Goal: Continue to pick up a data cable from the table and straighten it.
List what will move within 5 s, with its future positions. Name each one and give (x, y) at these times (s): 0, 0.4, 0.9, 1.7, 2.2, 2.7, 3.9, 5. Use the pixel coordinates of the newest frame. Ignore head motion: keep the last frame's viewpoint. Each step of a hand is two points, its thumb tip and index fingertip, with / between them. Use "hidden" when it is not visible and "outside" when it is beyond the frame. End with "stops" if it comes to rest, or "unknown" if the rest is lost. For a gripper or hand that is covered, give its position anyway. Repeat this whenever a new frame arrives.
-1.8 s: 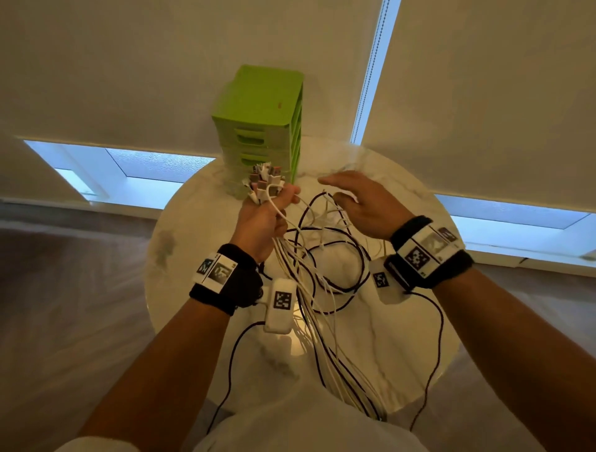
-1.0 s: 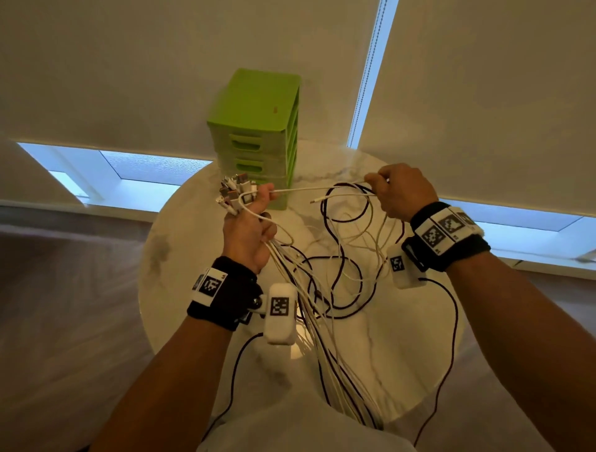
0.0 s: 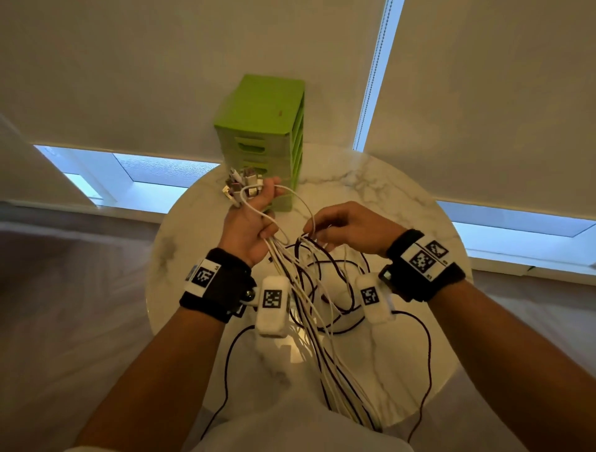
bundle of white and black data cables: (277, 253) (291, 252) (299, 254) (302, 255) (292, 246) (293, 254) (291, 259) (295, 263)
white data cable: (305, 207) (312, 148) (297, 101) (240, 144) (320, 183) (327, 189) (323, 210) (330, 191)
black data cable: (331, 278) (331, 278) (331, 278) (335, 247) (353, 233) (333, 223) (332, 246) (333, 255)
left hand: (269, 182)/(278, 183) (321, 203)/(317, 192) (327, 199)/(325, 182) (304, 183)/(302, 188) (266, 181)/(268, 186) (295, 184)/(308, 186) (307, 193)/(303, 197) (319, 201)/(307, 193)
right hand: (317, 234)/(305, 235) (328, 174)/(320, 180) (334, 102)/(322, 106) (334, 204)/(325, 216) (385, 192)/(380, 196) (351, 177)/(346, 186) (335, 212)/(330, 211) (338, 194)/(335, 202)

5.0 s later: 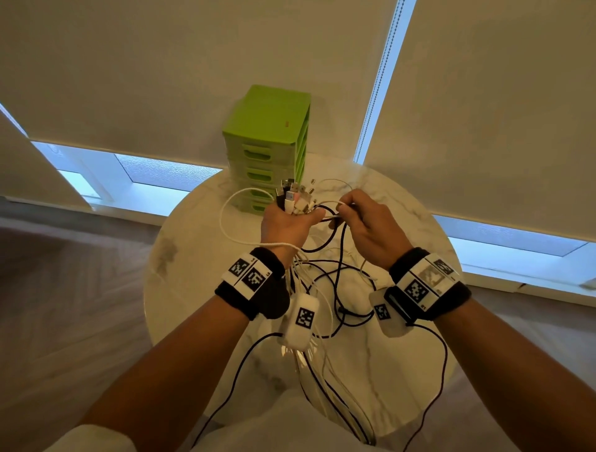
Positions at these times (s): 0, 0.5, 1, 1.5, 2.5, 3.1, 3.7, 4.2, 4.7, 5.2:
bundle of white and black data cables: (296, 268) (270, 263) (309, 269) (302, 267) (315, 271) (277, 257) (282, 266) (287, 250) (335, 273) (326, 254)
white data cable: (333, 200) (338, 216) (356, 190) (346, 206) (366, 203) (382, 222) (386, 247) (384, 246) (402, 202) (357, 215)
black data cable: (337, 261) (378, 290) stops
left hand: (322, 209)/(311, 201) (277, 206)/(272, 206) (345, 206)/(344, 201) (330, 200)/(325, 196) (359, 210)/(356, 211) (279, 189)/(280, 193) (323, 218)/(321, 215) (275, 176)/(286, 193) (373, 226)/(377, 229) (327, 155)/(342, 164)
right hand: (342, 203)/(338, 211) (381, 208)/(379, 217) (355, 191)/(355, 203) (360, 208)/(360, 212) (366, 201)/(363, 211) (409, 222)/(404, 234) (413, 207)/(422, 180) (392, 211)/(386, 243) (409, 151)/(397, 173) (377, 265)/(378, 276)

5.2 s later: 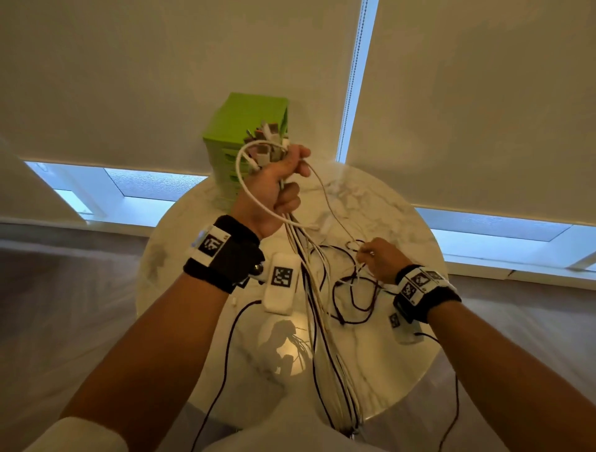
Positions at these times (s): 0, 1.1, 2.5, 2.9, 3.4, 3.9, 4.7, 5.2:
bundle of white and black data cables: (299, 242) (330, 262) (330, 269) (313, 251) (302, 248) (303, 250) (272, 246) (284, 245)
white data cable: (331, 207) (368, 300) (444, 143) (372, 204) (368, 165) (392, 171) (359, 200) (334, 215)
black data cable: (352, 287) (352, 287) (352, 287) (352, 242) (354, 228) (348, 247) (372, 228) (332, 263)
left hand: (294, 151)/(307, 157) (374, 199)/(373, 188) (361, 213)/(358, 215) (320, 184)/(330, 186) (304, 174)/(308, 177) (320, 180)/(322, 184) (263, 183)/(257, 185) (287, 175)/(284, 175)
right hand: (357, 254)/(359, 265) (353, 216)/(346, 229) (404, 115)/(386, 118) (367, 209)/(363, 199) (389, 192)/(384, 203) (358, 212)/(362, 207) (448, 209)/(455, 217) (351, 247)/(347, 242)

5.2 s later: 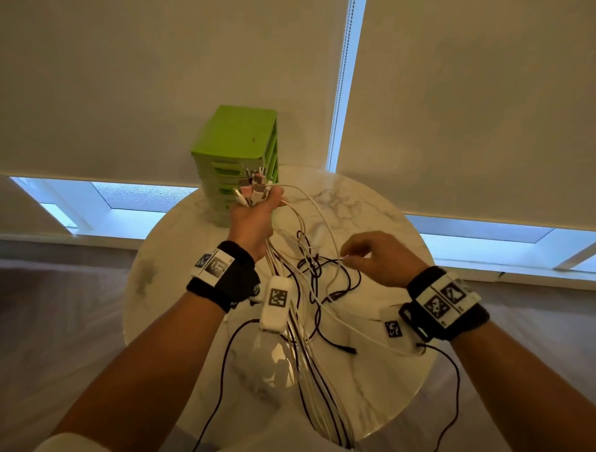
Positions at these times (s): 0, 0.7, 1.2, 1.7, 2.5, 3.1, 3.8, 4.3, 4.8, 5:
bundle of white and black data cables: (276, 260) (258, 267) (263, 267) (281, 263) (296, 277) (310, 278) (282, 285) (262, 287) (303, 275) (314, 276)
white data cable: (326, 228) (312, 215) (341, 197) (326, 206) (358, 216) (351, 207) (340, 213) (354, 209) (369, 182) (366, 177)
black data cable: (326, 284) (326, 284) (326, 284) (326, 284) (344, 268) (340, 264) (355, 266) (362, 265) (357, 272) (357, 271)
left hand: (277, 190)/(274, 190) (250, 198)/(247, 198) (257, 200)/(257, 203) (293, 191)/(295, 198) (328, 222)/(324, 211) (337, 216)/(339, 213) (265, 223)/(266, 224) (240, 230)/(238, 229) (322, 211)/(317, 201) (350, 220)/(351, 218)
right hand: (344, 260)/(340, 255) (338, 225)/(337, 239) (364, 172)/(369, 173) (309, 216)/(306, 198) (344, 193)/(335, 212) (348, 201)/(342, 214) (402, 194)/(399, 206) (427, 188)/(420, 198) (387, 199)/(386, 211) (371, 196)/(368, 207)

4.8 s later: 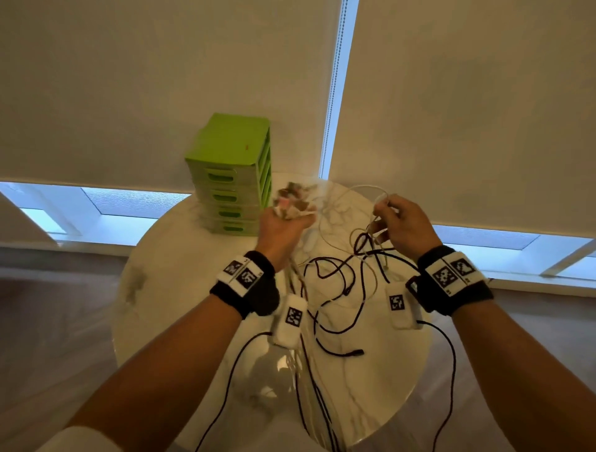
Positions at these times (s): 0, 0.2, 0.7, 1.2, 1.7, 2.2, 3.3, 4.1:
bundle of white and black data cables: (294, 280) (306, 281) (295, 285) (311, 293) (314, 281) (311, 275) (260, 282) (269, 278)
white data cable: (359, 188) (356, 184) (357, 192) (351, 179) (346, 173) (363, 193) (386, 185) (301, 245)
black data cable: (346, 275) (347, 274) (348, 266) (349, 267) (352, 273) (342, 245) (322, 293) (322, 293)
left hand: (313, 216)/(309, 207) (341, 225)/(341, 223) (294, 223)/(295, 215) (333, 218)/(330, 210) (352, 236)/(349, 231) (314, 220)/(316, 224) (244, 230)/(245, 228) (273, 211)/(275, 212)
right hand: (376, 205)/(375, 216) (360, 202)/(357, 213) (385, 201)/(383, 214) (359, 203)/(357, 215) (358, 196)/(351, 207) (382, 226)/(382, 223) (436, 186)/(437, 202) (324, 217)/(320, 206)

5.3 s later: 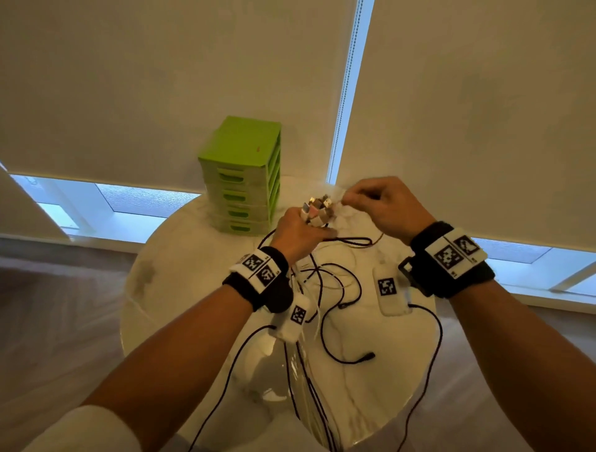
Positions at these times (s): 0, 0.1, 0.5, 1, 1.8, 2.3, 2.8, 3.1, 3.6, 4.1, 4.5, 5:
bundle of white and black data cables: (294, 280) (288, 284) (259, 292) (260, 280) (260, 282) (261, 284) (254, 284) (262, 283) (257, 285) (274, 271) (272, 263) (279, 254)
white data cable: (359, 214) (362, 182) (401, 179) (306, 226) (303, 233) (307, 239) (354, 260) (303, 227) (355, 182) (299, 255) (283, 265) (290, 266)
left hand: (341, 232)/(332, 221) (328, 245)/(322, 234) (293, 248)/(288, 242) (299, 228)/(295, 231) (297, 238)/(295, 230) (298, 234)/(296, 228) (291, 243)/(289, 236) (300, 236)/(293, 230) (284, 238)/(286, 235) (282, 215)/(286, 210) (270, 183)/(284, 192) (271, 159)/(290, 174)
right hand: (343, 195)/(339, 200) (372, 170)/(367, 176) (474, 142)/(466, 137) (312, 222)/(308, 196) (302, 241)/(301, 220) (302, 232)/(310, 239) (356, 165)/(372, 137) (304, 220)/(308, 230) (391, 134)/(382, 155) (283, 218)/(282, 198) (276, 234)/(272, 223) (290, 241)/(280, 223)

